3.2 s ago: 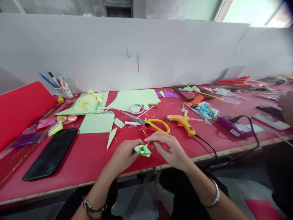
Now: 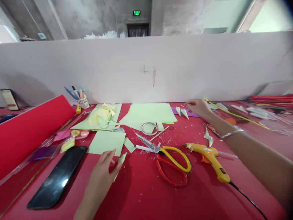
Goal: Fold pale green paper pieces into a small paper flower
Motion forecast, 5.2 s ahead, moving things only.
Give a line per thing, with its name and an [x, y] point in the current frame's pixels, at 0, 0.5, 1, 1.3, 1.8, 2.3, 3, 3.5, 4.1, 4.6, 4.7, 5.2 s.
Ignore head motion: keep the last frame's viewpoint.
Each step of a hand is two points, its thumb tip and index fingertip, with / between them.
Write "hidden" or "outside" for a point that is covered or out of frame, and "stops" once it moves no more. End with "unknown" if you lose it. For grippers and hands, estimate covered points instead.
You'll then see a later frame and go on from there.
pale green folded paper cone: [121, 163] [120, 162] [141, 179] [147, 190] [152, 185] [149, 188] [148, 190] [152, 200] [153, 202] [151, 203] [151, 204] [156, 196]
left hand: [119, 161]/[116, 151] [117, 167]/[121, 161] [136, 186]/[142, 174] [140, 190]/[146, 181] [138, 179]/[134, 185] [133, 179]/[131, 180] [109, 174]/[114, 170] [154, 207]/[161, 191] [161, 206]/[164, 188] [157, 207]/[162, 192] [157, 210]/[163, 195] [156, 201]/[159, 196]
right hand: [187, 105]/[185, 107] [186, 177]/[180, 176] [149, 204]/[147, 187] [151, 196]/[148, 194] [158, 184]/[157, 182] [157, 190]/[155, 186] [156, 190]/[155, 187] [154, 211]/[155, 211] [157, 210]/[155, 211] [158, 212]/[154, 215] [158, 212]/[156, 217] [164, 205]/[164, 213]

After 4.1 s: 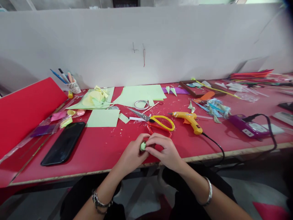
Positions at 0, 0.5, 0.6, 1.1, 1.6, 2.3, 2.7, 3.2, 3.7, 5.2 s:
left hand: [149, 149]/[151, 139] [146, 151]/[151, 141] [146, 152]/[151, 143] [146, 148]/[148, 145] [148, 147]/[146, 150] [146, 146]/[147, 153] [146, 146]/[147, 151] [145, 148]/[148, 153] [144, 146]/[147, 151] [146, 152]/[147, 149]
right hand: [145, 147]/[144, 149] [146, 150]/[143, 152] [147, 150]/[145, 153] [151, 146]/[151, 149] [150, 144]/[149, 148] [149, 149]/[147, 152] [149, 150]/[146, 148] [149, 151]/[145, 153] [150, 151]/[146, 150] [154, 145]/[153, 140]

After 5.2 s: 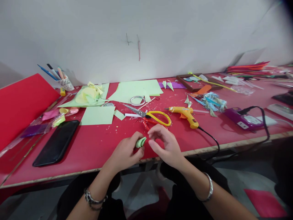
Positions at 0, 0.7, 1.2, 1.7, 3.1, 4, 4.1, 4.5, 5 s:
pale green folded paper cone: [141, 142] [139, 145] [138, 148] [138, 146] [145, 136] stops
left hand: [142, 148]/[143, 145] [141, 149]/[142, 146] [141, 150]/[141, 149] [143, 149]/[143, 147] [143, 137]/[147, 135] [145, 140]/[148, 132] [145, 140]/[148, 132] [147, 142]/[149, 134] [148, 140]/[149, 135]
right hand: [150, 142]/[148, 136] [145, 144]/[144, 144] [144, 148]/[143, 148] [145, 146]/[144, 145] [148, 139]/[147, 132] [149, 137]/[145, 139] [149, 137]/[146, 140] [149, 137]/[148, 140] [150, 137]/[150, 140]

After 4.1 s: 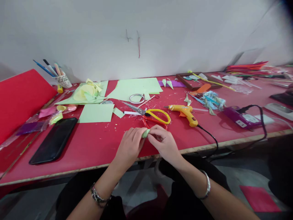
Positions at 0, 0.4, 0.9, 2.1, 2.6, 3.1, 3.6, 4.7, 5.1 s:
left hand: [145, 138]/[147, 130] [146, 139]/[149, 131] [147, 138]/[148, 132] [150, 136]/[149, 141] [147, 133]/[148, 140] [146, 134]/[151, 134] [146, 133]/[153, 128] [147, 133]/[153, 130] [149, 134]/[154, 134]
right hand: [148, 135]/[145, 137] [148, 135]/[147, 138] [149, 134]/[149, 138] [151, 135]/[152, 139] [150, 133]/[147, 130] [149, 131]/[148, 132] [149, 131]/[148, 130] [150, 132]/[148, 128] [152, 133]/[152, 135]

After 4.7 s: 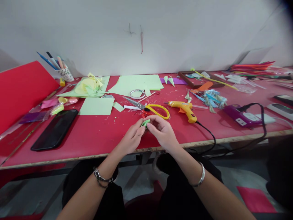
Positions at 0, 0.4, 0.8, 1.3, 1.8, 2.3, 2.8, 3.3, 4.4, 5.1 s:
left hand: [145, 125]/[151, 123] [147, 126]/[151, 127] [149, 127]/[151, 126] stops
right hand: [147, 125]/[146, 121] [149, 125]/[149, 127] [150, 124]/[147, 125] [151, 125]/[150, 127] [150, 124]/[150, 126] [152, 124]/[153, 127] [152, 124]/[154, 126] [150, 123]/[148, 121] stops

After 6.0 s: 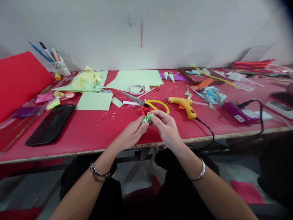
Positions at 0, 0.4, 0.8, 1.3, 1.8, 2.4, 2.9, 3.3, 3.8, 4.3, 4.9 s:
left hand: [149, 122]/[152, 125] [147, 121]/[151, 119] [146, 119]/[148, 122] [149, 120]/[150, 118] [148, 121]/[150, 120] [143, 119]/[143, 115] [142, 117]/[143, 117] [142, 117]/[143, 117] [141, 118]/[138, 111] [143, 120]/[144, 117] [148, 123]/[149, 120]
right hand: [152, 116]/[149, 114] [150, 118]/[152, 115] [149, 117]/[151, 117] [149, 118]/[151, 116] [150, 118]/[150, 117] [146, 123]/[147, 114] [148, 122]/[146, 115] [150, 122]/[142, 113] [150, 122]/[142, 115] [147, 122]/[141, 117] [150, 123]/[145, 123]

